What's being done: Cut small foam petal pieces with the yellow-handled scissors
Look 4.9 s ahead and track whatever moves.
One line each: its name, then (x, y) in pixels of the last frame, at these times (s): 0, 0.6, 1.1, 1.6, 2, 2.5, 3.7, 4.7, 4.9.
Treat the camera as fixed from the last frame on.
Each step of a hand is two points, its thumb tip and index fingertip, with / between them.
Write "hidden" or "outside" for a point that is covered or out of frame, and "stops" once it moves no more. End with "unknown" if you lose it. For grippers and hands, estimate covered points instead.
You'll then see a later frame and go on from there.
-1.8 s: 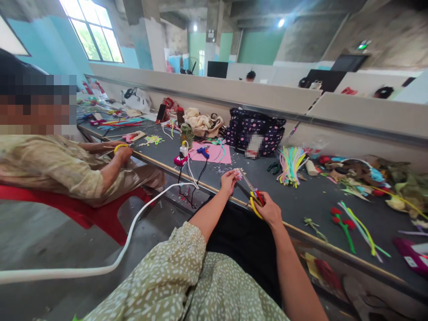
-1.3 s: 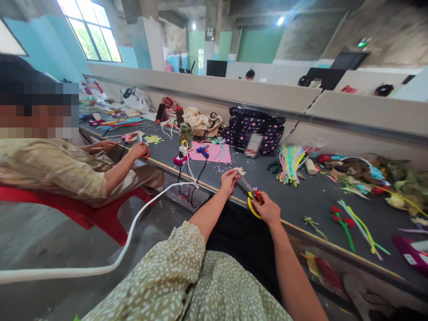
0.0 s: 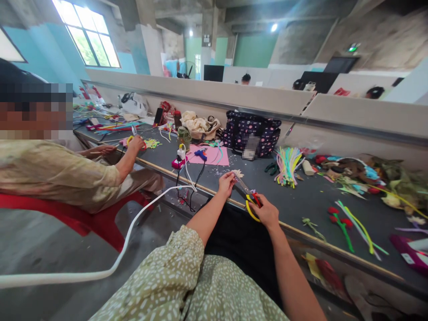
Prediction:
scissors with yellow and red handles: (249, 199) (249, 199) (250, 199) (249, 198) (250, 197) (255, 192) (261, 178) stops
small purple foam petal piece: (235, 177) (234, 176) (235, 176) (235, 176) (235, 175) (226, 169) (241, 154) (249, 162) (250, 163)
left hand: (236, 174)/(234, 173) (236, 174)/(234, 173) (236, 175)/(234, 173) (236, 175)/(234, 173) (236, 174)/(234, 173) (227, 168)/(225, 166) (241, 154)/(241, 155) (251, 161)/(252, 161) (252, 161)/(253, 163)
right hand: (250, 203)/(255, 196) (250, 203)/(255, 196) (250, 202)/(255, 196) (250, 202)/(254, 195) (251, 201)/(255, 195) (257, 196)/(264, 189) (251, 162)/(251, 155) (251, 163)/(249, 166) (252, 164)/(251, 167)

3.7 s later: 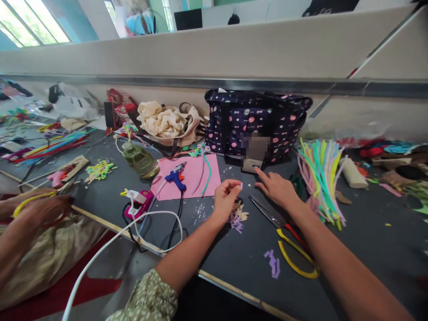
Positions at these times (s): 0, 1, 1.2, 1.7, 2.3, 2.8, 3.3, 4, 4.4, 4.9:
small purple foam petal piece: (240, 185) (258, 204) (261, 206) (260, 207) (253, 194) (252, 195) (251, 194) (251, 194) (249, 192) (242, 186)
left hand: (241, 186)/(241, 184) (264, 209)/(263, 197) (266, 210)/(266, 203) (264, 210)/(265, 204) (255, 200)/(254, 192) (252, 198)/(252, 192) (252, 198)/(252, 191) (252, 197)/(252, 191) (250, 195)/(249, 189) (243, 189)/(241, 184)
right hand: (257, 183)/(256, 168) (262, 209)/(258, 207) (264, 210)/(262, 211) (263, 209)/(260, 209) (259, 192)/(257, 181) (258, 166)/(263, 150) (261, 178)/(261, 169) (259, 173)/(263, 158) (274, 203)/(272, 197) (290, 241)/(285, 220)

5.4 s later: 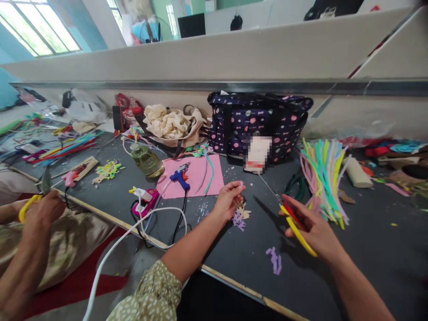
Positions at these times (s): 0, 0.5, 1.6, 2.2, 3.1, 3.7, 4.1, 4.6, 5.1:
scissors with yellow and red handles: (286, 210) (278, 218) stops
right hand: (283, 226)/(285, 198) (276, 229)/(278, 209) (277, 228)/(276, 207) (278, 228)/(277, 207) (278, 224)/(283, 205) (277, 224)/(280, 205) stops

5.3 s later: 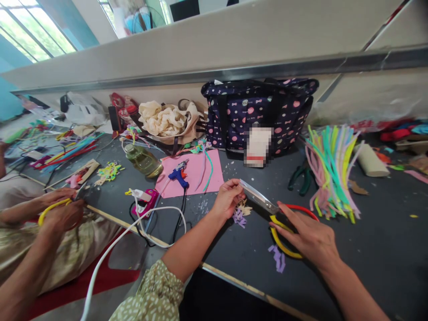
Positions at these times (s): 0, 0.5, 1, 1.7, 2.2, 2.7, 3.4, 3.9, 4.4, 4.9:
scissors with yellow and red handles: (278, 214) (278, 215) (278, 215) (286, 207) (286, 206) (285, 206) (288, 204) (291, 204) (289, 205) (284, 208)
small purple foam petal piece: (239, 183) (240, 182) (241, 183) (243, 183) (244, 198) hidden hidden hidden hidden hidden
small purple foam petal piece: hidden hidden hidden hidden hidden hidden hidden (279, 247) (273, 235) (246, 185)
left hand: (244, 187)/(241, 184) (244, 186)/(241, 185) (244, 186)/(241, 185) (244, 185)/(243, 184) (241, 198)/(247, 200) (243, 219)/(244, 198) (240, 192)/(243, 188) (283, 258)/(272, 243) (277, 242)/(271, 239) (247, 186)/(245, 182)
right hand: (278, 224)/(279, 202) (279, 224)/(279, 202) (279, 226)/(279, 203) (282, 217)/(289, 203) (282, 216)/(290, 201) (282, 215)/(290, 201) (284, 214)/(292, 199) (286, 211)/(293, 200) (285, 213)/(291, 201) (281, 218)/(285, 204)

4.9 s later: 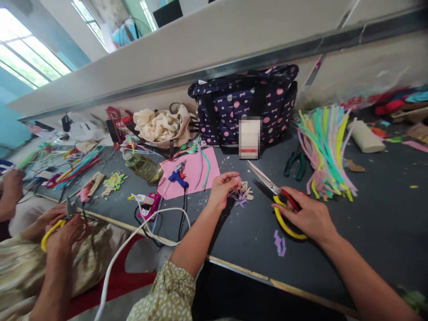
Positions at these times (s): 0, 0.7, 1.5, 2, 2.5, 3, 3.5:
scissors with yellow and red handles: (279, 195) (272, 203) stops
right hand: (277, 205)/(280, 191) (272, 213)/(271, 196) (272, 213)/(271, 195) (271, 213)/(270, 195) (273, 213)/(270, 195) (271, 213)/(272, 198) (272, 212)/(274, 196)

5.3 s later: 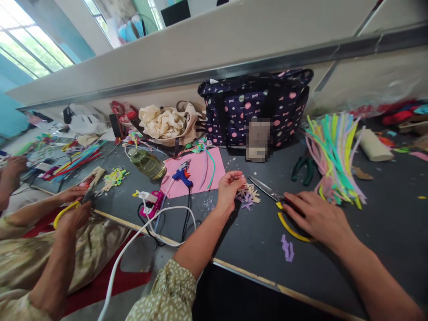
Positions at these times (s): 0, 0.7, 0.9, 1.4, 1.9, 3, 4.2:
right hand: (288, 207)/(284, 195) (262, 168)/(261, 155) (265, 169)/(265, 158) (282, 207)/(282, 192) (286, 210)/(285, 193) (285, 210)/(284, 193) (267, 154)/(267, 136)

